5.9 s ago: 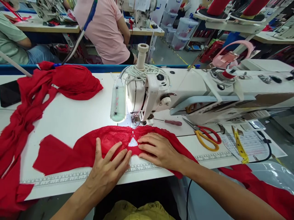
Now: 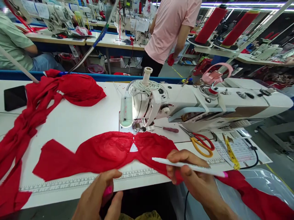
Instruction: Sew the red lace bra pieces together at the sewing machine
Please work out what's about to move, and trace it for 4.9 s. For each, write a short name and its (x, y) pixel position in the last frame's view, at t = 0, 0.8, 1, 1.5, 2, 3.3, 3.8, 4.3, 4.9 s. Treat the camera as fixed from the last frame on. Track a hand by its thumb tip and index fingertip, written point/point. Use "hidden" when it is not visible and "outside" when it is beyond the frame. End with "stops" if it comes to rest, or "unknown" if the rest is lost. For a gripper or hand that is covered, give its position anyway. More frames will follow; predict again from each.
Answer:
white marker pen with pink end: (189, 167) (153, 164) (153, 163) (154, 163) (154, 146) (151, 148) (151, 149) (154, 140) (188, 203)
right hand: (183, 165)/(172, 162) (140, 156)/(139, 155) (141, 156)/(139, 156) (144, 154)/(140, 157) (136, 146)/(136, 149) (137, 148)/(137, 152) (136, 148)/(136, 152) (138, 142)/(140, 146) (169, 206)/(162, 205)

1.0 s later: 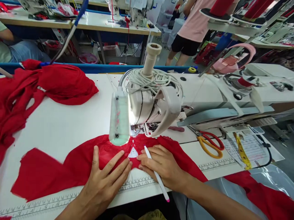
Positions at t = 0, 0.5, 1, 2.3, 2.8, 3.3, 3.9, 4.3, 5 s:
white marker pen with pink end: (157, 174) (158, 175) (158, 155) (154, 155) (153, 156) (157, 148) outside outside outside
left hand: (124, 176)/(134, 167) (123, 175)/(134, 165) (122, 175)/(133, 167) (122, 173)/(133, 165) (123, 174)/(134, 166) (117, 173)/(134, 166) outside/(161, 217) outside outside
right hand: (141, 165)/(140, 165) (146, 163)/(141, 167) (136, 154)/(135, 158) (136, 155)/(137, 160) (136, 155)/(136, 160) (138, 151)/(140, 155) outside outside outside

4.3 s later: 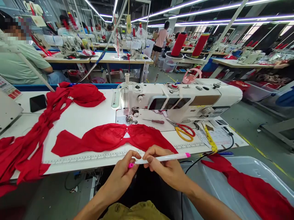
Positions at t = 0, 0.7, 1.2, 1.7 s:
white marker pen with pink end: (163, 158) (152, 166) (168, 152) (168, 120)
pink pen cap: (131, 165) (132, 180) (145, 148) (160, 121)
left hand: (140, 162)/(140, 162) (146, 177)/(141, 179) (136, 178)/(138, 166) (106, 156)/(110, 151)
right hand: (144, 156)/(144, 164) (136, 174)/(136, 179) (151, 149)/(147, 148) (170, 125)/(171, 126)

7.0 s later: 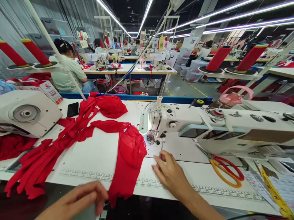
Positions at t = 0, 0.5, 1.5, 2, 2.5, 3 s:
red lace bra: (129, 150) (128, 150) (135, 178) (136, 180) (135, 182) (135, 183)
awl with reddish handle: (161, 153) (189, 155) stops
right hand: (157, 163)/(155, 157) (169, 161)/(163, 154) (141, 156)/(140, 153) (147, 165)/(144, 151) (143, 159)/(137, 158) (141, 160)/(141, 161)

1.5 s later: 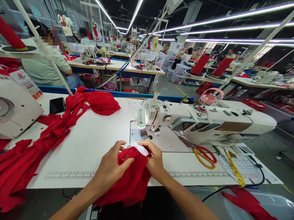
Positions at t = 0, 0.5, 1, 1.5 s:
left hand: (129, 153)/(127, 143) (133, 154)/(135, 152) (127, 149)/(128, 156) (129, 149)/(127, 158)
right hand: (138, 150)/(137, 147) (145, 157)/(142, 143) (140, 152)/(134, 151) (138, 153)/(138, 154)

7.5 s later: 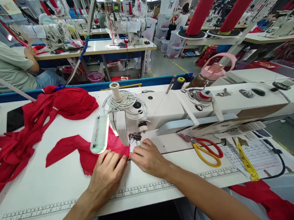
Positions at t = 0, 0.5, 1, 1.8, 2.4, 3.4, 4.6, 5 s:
red lace bra: (96, 156) (97, 159) (92, 159) (93, 160) (93, 159) (86, 155) (99, 159) (102, 158)
left hand: (119, 160)/(126, 157) (127, 165)/(130, 160) (126, 149)/(123, 152) (121, 147)/(121, 153) (122, 149)/(125, 147) (121, 151)/(118, 145) (117, 159)/(120, 163) (120, 172)/(124, 162)
right hand: (132, 153)/(135, 157) (134, 152)/(131, 152) (133, 152)/(131, 153) (133, 151)/(131, 153) (133, 151)/(132, 155) (131, 144)/(132, 149) (130, 147)/(128, 150) (134, 153)/(133, 154)

